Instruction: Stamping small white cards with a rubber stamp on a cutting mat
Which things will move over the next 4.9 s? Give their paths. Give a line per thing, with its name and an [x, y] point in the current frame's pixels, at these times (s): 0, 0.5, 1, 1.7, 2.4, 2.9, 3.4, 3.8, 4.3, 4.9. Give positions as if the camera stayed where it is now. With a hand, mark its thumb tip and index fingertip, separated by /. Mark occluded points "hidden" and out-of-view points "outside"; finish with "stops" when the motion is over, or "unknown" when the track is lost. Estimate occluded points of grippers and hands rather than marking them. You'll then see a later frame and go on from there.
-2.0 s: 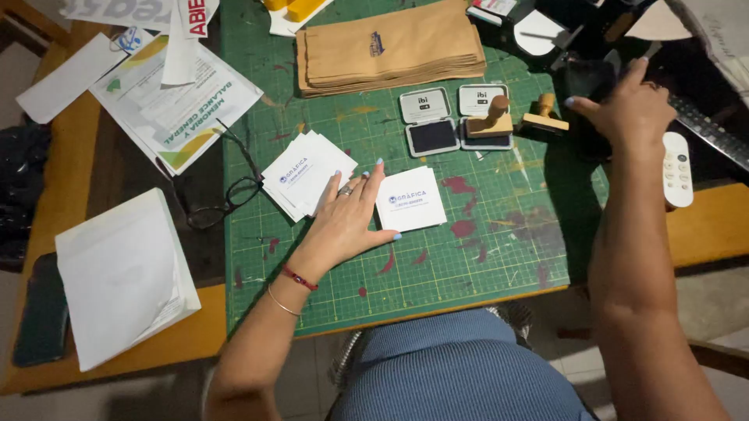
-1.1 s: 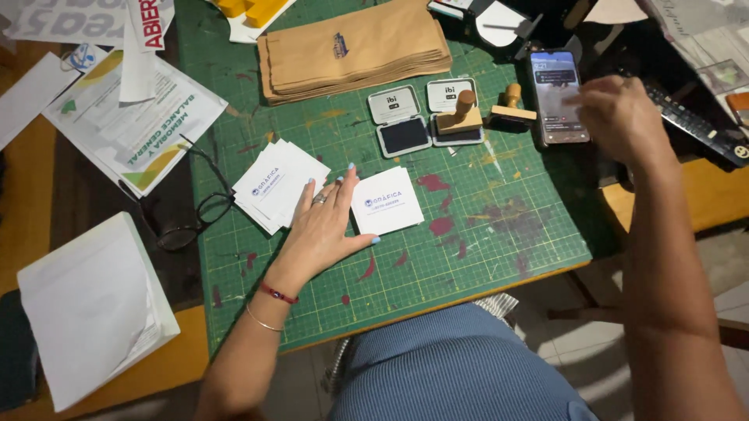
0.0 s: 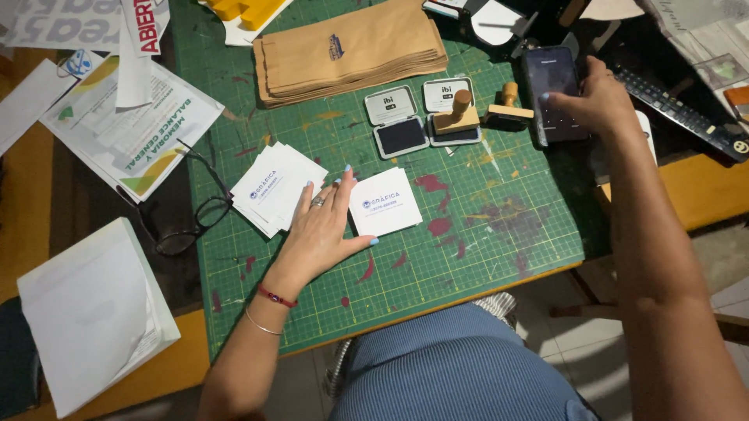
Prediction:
right hand: [549, 98]/[587, 57] [570, 111]/[592, 56] [586, 108]/[591, 68] [544, 118]/[592, 58] [583, 110]/[594, 68] [584, 109]/[602, 69] [567, 125]/[605, 76] [571, 138]/[597, 82] [555, 148]/[596, 80] [512, 155]/[511, 120]

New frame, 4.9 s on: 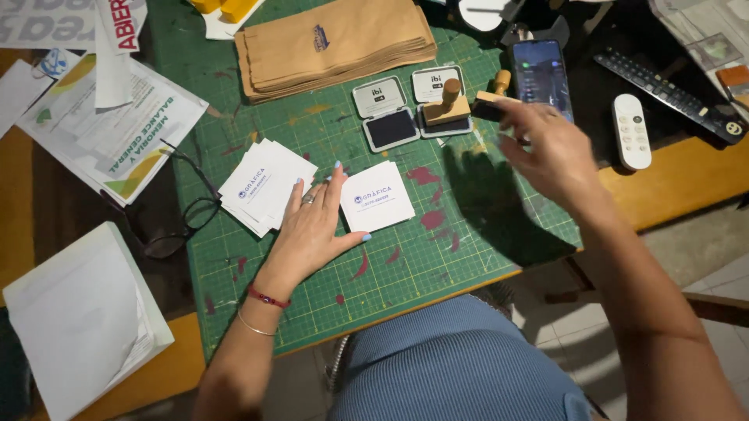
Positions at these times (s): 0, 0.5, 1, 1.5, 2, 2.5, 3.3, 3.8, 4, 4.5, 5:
wooden rubber stamp with brown handle: [447, 105] [445, 107] [442, 110] [445, 106] [449, 105] [440, 109] [371, 190] [366, 192] [365, 187] [394, 126] [400, 124]
small white card: [377, 196] [377, 196] [377, 196] [375, 193] [266, 169] [265, 177] stops
left hand: [368, 236]/[339, 165] [368, 234]/[341, 167] [385, 237]/[370, 178] [374, 216]/[383, 197] [275, 181]/[279, 153] [317, 191]/[282, 162] [364, 241]/[337, 162] [365, 240]/[337, 163] [366, 238]/[336, 162] [368, 237]/[340, 167] [367, 234]/[342, 166]
right hand: [503, 142]/[501, 107] [449, 100]/[458, 87] [445, 100]/[457, 88] [442, 102]/[456, 66] [559, 104]/[554, 58] [431, 110]/[446, 81] [361, 190]/[366, 178] [362, 193]/[373, 185] [361, 190]/[365, 177] [394, 130]/[395, 66] [571, 114]/[578, 64]

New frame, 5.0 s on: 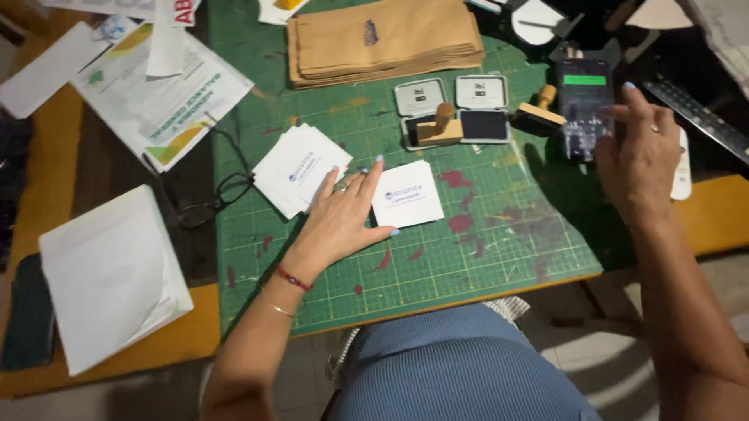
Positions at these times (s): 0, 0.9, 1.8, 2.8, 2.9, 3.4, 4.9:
right hand: [613, 137]/[628, 88] [595, 159]/[596, 109] [611, 155]/[619, 101] [551, 136]/[542, 119] [536, 144]/[520, 131] [621, 119]/[628, 72] [610, 90]/[604, 84]

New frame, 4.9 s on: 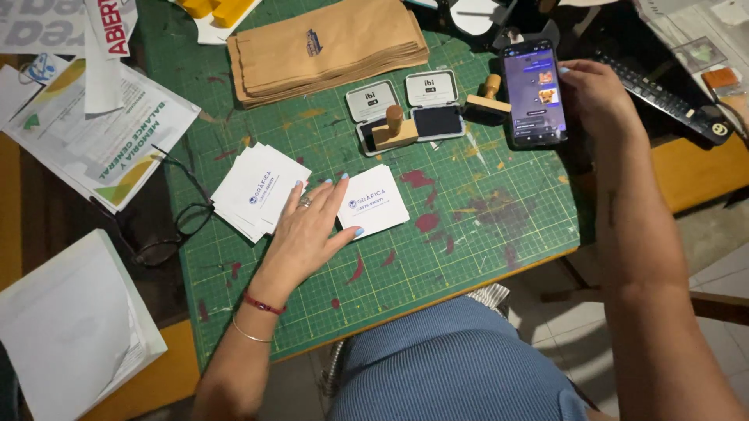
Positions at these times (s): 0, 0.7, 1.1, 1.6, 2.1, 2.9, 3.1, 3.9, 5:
smartphone with lit screen: [534, 95] [544, 82] [541, 81] [541, 81] [541, 81] [546, 92] [536, 95] stops
right hand: [555, 71]/[549, 65] [575, 64]/[570, 54] [575, 65]/[571, 54] [575, 65]/[571, 54] [576, 64]/[572, 54] [577, 74]/[573, 69] [568, 72]/[560, 71] [533, 112]/[584, 57] [582, 113]/[593, 67]

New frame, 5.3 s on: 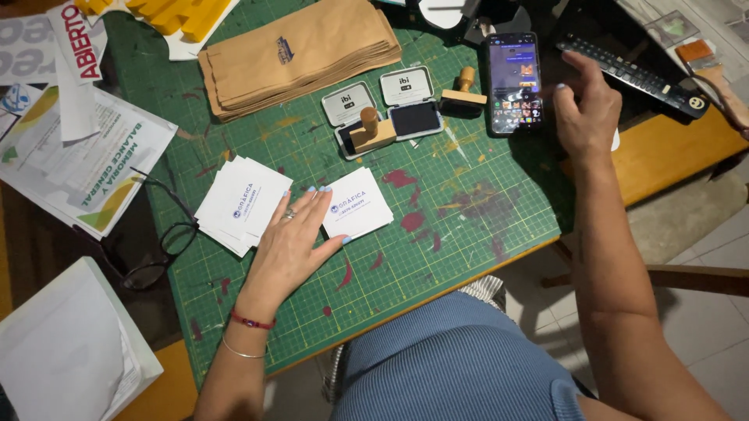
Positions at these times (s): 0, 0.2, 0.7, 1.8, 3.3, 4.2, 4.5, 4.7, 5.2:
right hand: [565, 88]/[566, 54] [564, 88]/[564, 54] [570, 89]/[568, 55] [552, 99]/[546, 61] [542, 122]/[558, 69] [534, 122]/[555, 70] [552, 115]/[565, 64] [550, 115]/[564, 65] [557, 113]/[547, 79]

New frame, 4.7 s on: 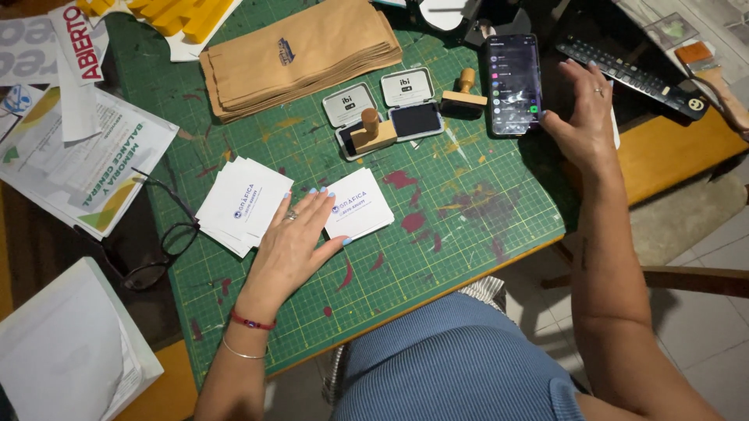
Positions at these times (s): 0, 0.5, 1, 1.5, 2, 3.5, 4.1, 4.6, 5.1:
wooden rubber stamp with brown handle: [373, 132] [373, 132] [373, 132] [373, 132] [373, 132] [361, 127] [357, 132] stops
smartphone with lit screen: [514, 85] [514, 85] [514, 85] [514, 85] [511, 97] [499, 94] stops
small white card: [357, 206] [357, 206] [357, 206] [357, 206] [357, 206] [242, 164] [238, 196] [232, 202] [232, 202]
left hand: [345, 240]/[332, 197] [345, 240]/[333, 197] [345, 241]/[332, 198] [345, 241]/[332, 198] [346, 240]/[331, 197] [240, 197]/[237, 182] [271, 209]/[254, 212] [370, 246]/[338, 174] [365, 244]/[313, 168]
right hand: [549, 116]/[562, 66] [555, 114]/[546, 80] [543, 116]/[529, 96] [556, 106]/[541, 99] [483, 65]/[494, 56] [366, 112]/[361, 92] [356, 118]/[360, 106] stops

